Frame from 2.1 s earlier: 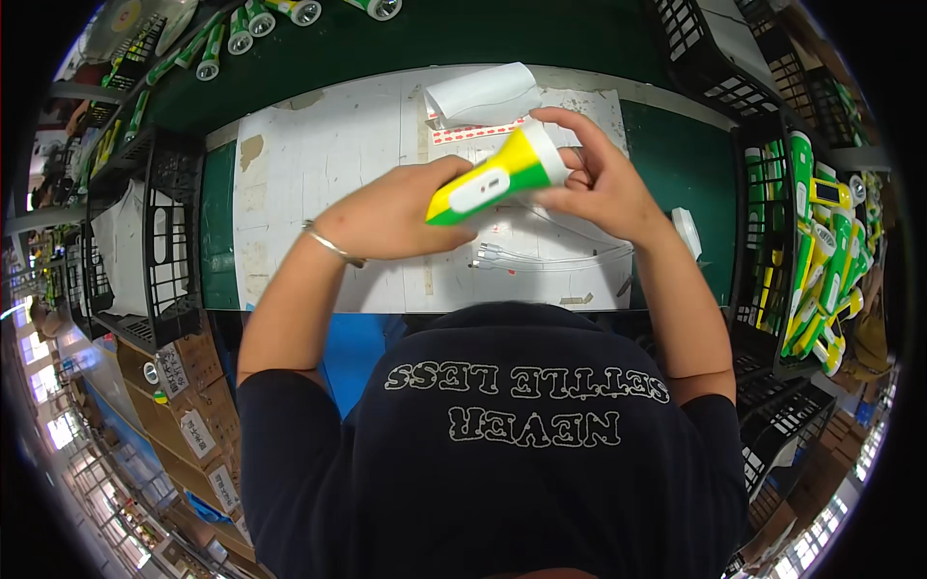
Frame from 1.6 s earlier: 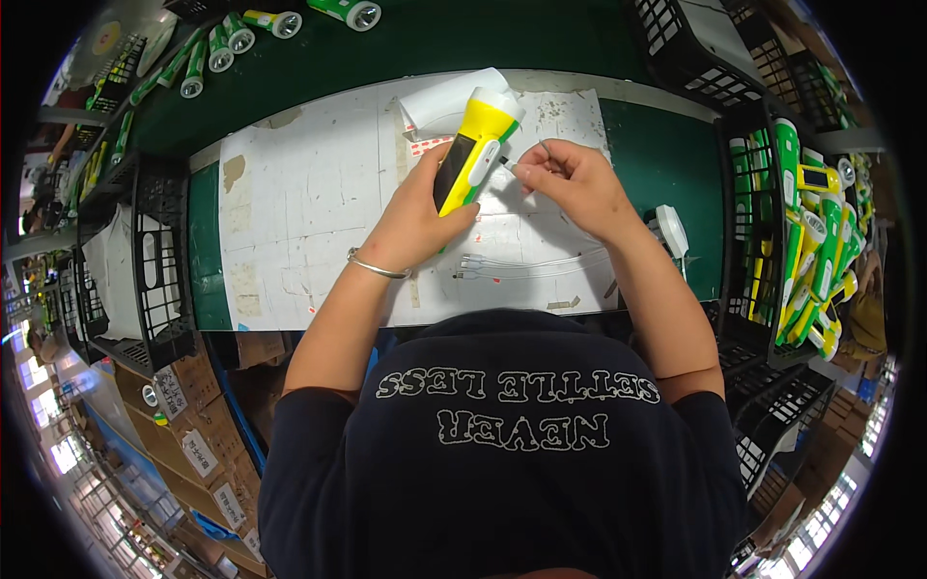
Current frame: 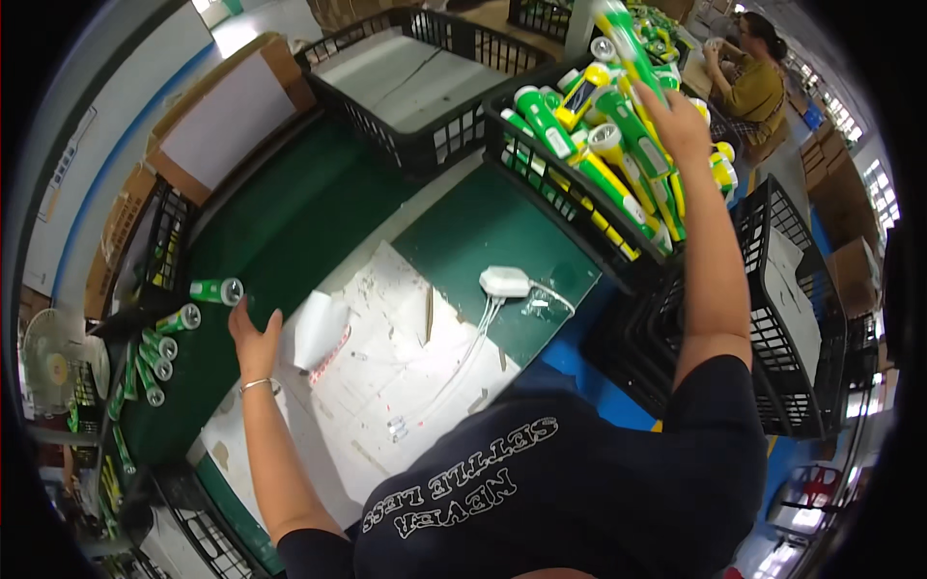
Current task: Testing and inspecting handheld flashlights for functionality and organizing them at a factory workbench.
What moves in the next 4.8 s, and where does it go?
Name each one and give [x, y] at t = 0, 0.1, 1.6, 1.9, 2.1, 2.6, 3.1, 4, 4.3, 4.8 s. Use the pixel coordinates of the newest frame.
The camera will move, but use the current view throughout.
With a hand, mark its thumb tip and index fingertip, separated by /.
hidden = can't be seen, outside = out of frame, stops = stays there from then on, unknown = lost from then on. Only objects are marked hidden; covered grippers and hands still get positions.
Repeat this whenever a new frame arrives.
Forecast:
green and yellow flashlight: [216, 291] [216, 291] [353, 297] [373, 306] [370, 323] [373, 322] [357, 326] [382, 338] [391, 345] [374, 359]
white charging cable: [413, 358] [413, 358] [413, 358] [413, 358] [399, 358] [362, 360] [374, 395] [374, 395] [374, 395] [370, 359]
left hand: [274, 312]/[241, 294] [268, 308]/[235, 288] [249, 302]/[274, 285] [299, 313]/[334, 296] [308, 319]/[338, 312] [320, 324]/[340, 315] [282, 338]/[316, 320] [363, 363]/[354, 338] [333, 431]/[321, 399] [355, 431]/[344, 368]
right hand: [625, 87]/[646, 99] [652, 91]/[673, 107] [362, 361]/[354, 330] [375, 350]/[388, 365] [384, 367]/[388, 376] [389, 352]/[395, 348] [417, 441]/[418, 429] [365, 339]/[349, 310] [402, 361]/[358, 316] [377, 354]/[374, 333]

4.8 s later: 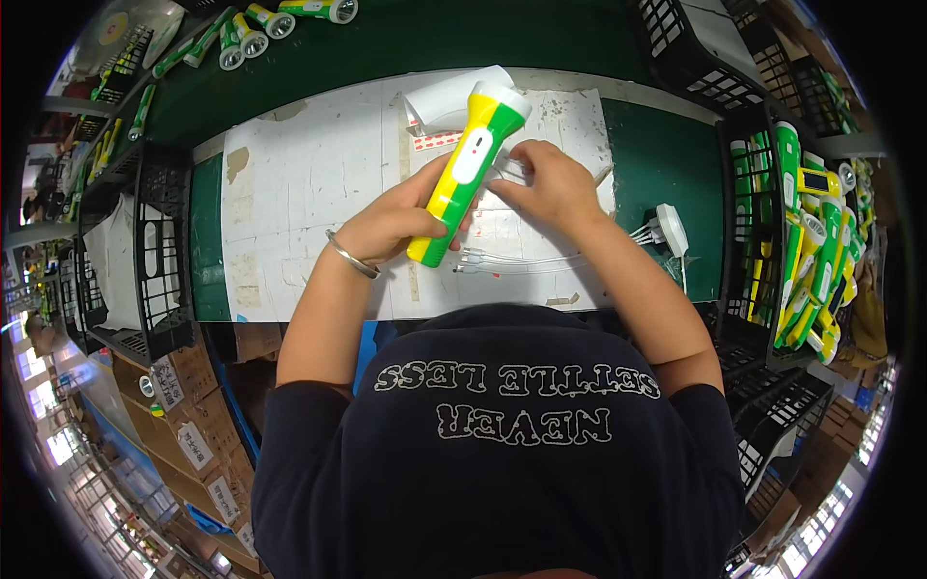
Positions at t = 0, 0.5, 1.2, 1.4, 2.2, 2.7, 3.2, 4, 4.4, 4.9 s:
green and yellow flashlight: [465, 174] [488, 166] [521, 153] [501, 139] [508, 153] [848, 185] [848, 265] [856, 278] stops
green and yellow flashlight: [319, 9] [319, 9] [319, 9] [319, 9] [319, 9] [319, 9] outside outside [530, 83] [507, 144]
white charging cable: [510, 175] [561, 184] [574, 197] [570, 194] [560, 210] [554, 219] stops
left hand: [445, 235]/[475, 160] [470, 225]/[484, 143] [510, 199]/[504, 125] [503, 172]/[475, 109] [533, 209]/[509, 122] [450, 125]/[430, 63] [415, 22]/outside outside [484, 48]/[525, 45] [490, 96]/[520, 108]
right hand: [507, 175]/[517, 154] [551, 171]/[549, 173] [558, 157]/[560, 171] [555, 166]/[559, 180] [532, 216]/[547, 155] [823, 218]/[828, 225] [852, 287]/[858, 291] [690, 165]/[700, 142] [535, 169]/[523, 167] [529, 211]/[523, 215]

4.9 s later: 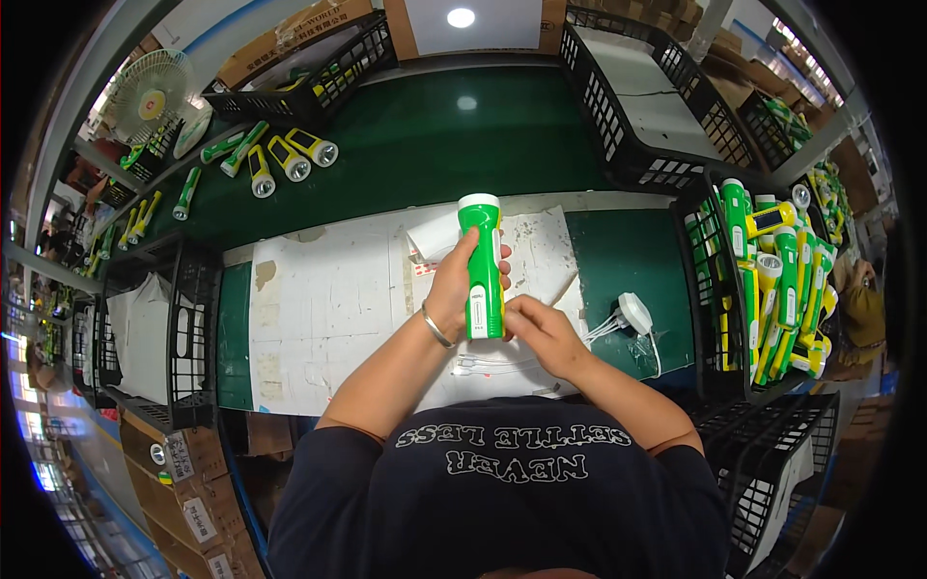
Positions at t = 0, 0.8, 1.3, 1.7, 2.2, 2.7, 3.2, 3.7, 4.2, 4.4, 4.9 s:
green and yellow flashlight: [482, 268] [462, 272] [469, 288] [483, 302] [455, 320] [456, 288] [478, 281] [482, 281] [447, 276] [446, 271] [579, 231]
white charging cable: [529, 323] [529, 323] [529, 323] [529, 323] [529, 323] [510, 294] [529, 300] [530, 305] [517, 303] [518, 305] [526, 319]
left hand: [471, 228]/[495, 234] [429, 222]/[473, 229] [467, 246]/[489, 255] [476, 325]/[483, 283] [453, 352]/[453, 307] [467, 322]/[451, 271] [487, 315]/[466, 260] [486, 307]/[466, 254] [426, 260]/[493, 270] [427, 253]/[489, 263] [484, 267]/[487, 237]
right hand: [506, 318]/[503, 322] [485, 392]/[509, 374] [491, 265]/[524, 282] [525, 313]/[513, 261] [504, 314]/[493, 262] [501, 286]/[503, 291] [510, 281]/[515, 289] [510, 285]/[521, 297] [519, 299]/[520, 299] [520, 295]/[518, 297] [594, 312]/[624, 268]

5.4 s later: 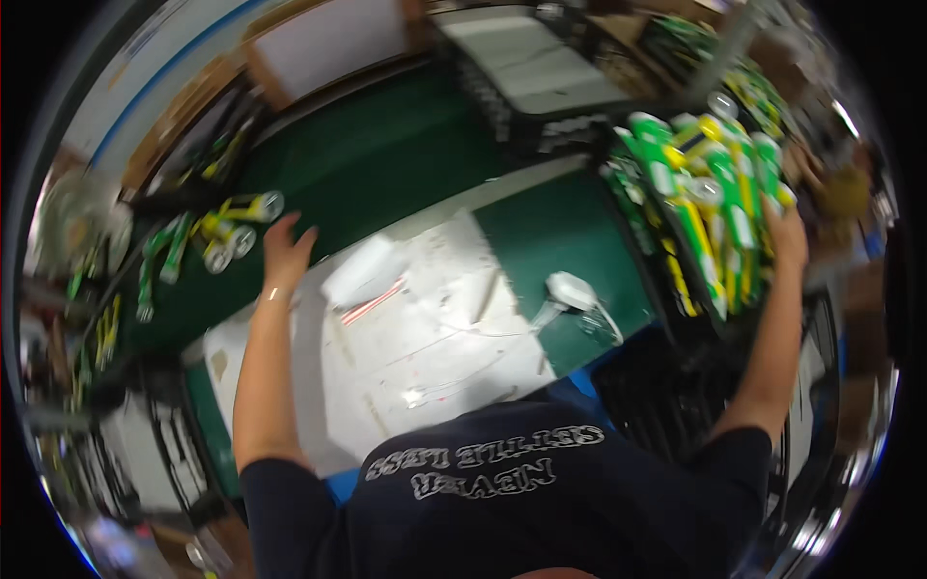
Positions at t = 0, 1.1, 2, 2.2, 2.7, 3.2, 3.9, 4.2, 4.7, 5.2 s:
green and yellow flashlight: [252, 208] [405, 248] [420, 275] [427, 280] [423, 282] [416, 300] [420, 331] [406, 317] [390, 312] [413, 299]
white charging cable: [456, 329] [456, 329] [436, 317] [441, 321] [453, 332] [465, 343] [465, 343] [424, 306] [416, 300] [453, 299]
left hand: [311, 233]/[292, 214] [341, 235]/[365, 224] [380, 259]/[406, 261] [394, 268]/[408, 263] [375, 273]/[407, 271] [392, 292]/[408, 284] [389, 387]/[379, 346] [402, 371]/[376, 326] [394, 355]/[365, 318] [407, 347]/[376, 305]
right hand: [765, 199]/[780, 203] [420, 298]/[417, 290] [442, 318]/[446, 313] [430, 324]/[438, 320] [409, 342]/[433, 327] [415, 282]/[440, 273] [440, 343]/[408, 287] [419, 312]/[423, 298] [407, 305]/[414, 296] [423, 308]/[426, 306]

